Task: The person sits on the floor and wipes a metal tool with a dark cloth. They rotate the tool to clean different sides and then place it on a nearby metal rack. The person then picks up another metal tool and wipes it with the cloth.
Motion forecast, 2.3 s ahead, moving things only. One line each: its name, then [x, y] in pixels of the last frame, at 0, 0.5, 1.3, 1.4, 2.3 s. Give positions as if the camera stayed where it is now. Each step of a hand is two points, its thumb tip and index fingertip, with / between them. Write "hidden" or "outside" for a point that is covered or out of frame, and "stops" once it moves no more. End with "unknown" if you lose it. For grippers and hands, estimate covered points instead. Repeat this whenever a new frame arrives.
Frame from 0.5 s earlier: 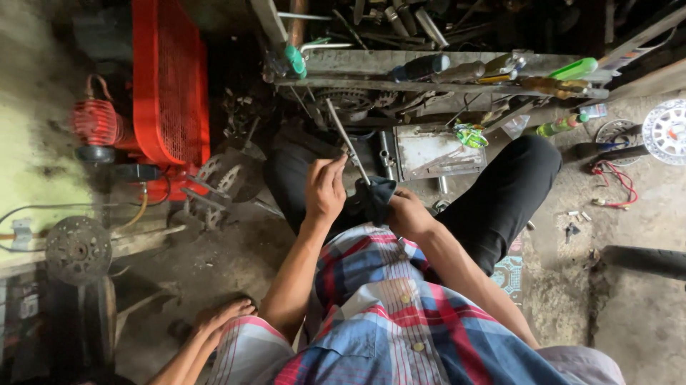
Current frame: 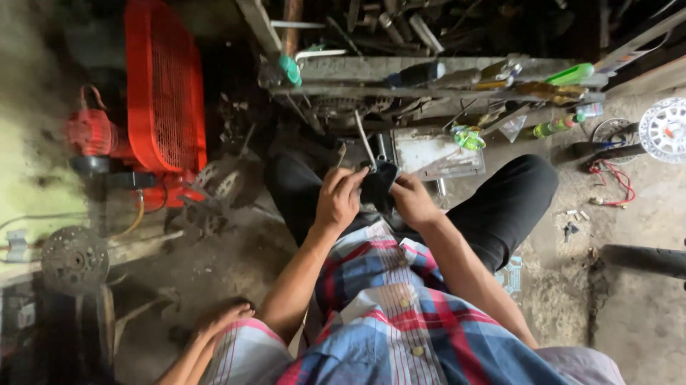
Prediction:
long metal rod tool: [373, 165] [368, 168] [370, 174] [370, 174] [352, 166]
dark cloth: [378, 186] [373, 188] [373, 197] [373, 198] [363, 188]
left hand: [357, 181]/[364, 168] [357, 181]/[354, 178] [354, 186]/[353, 180] [354, 186]/[353, 179] [342, 175]/[340, 175]
right hand: [384, 181]/[374, 178] [379, 188]/[380, 194] stops

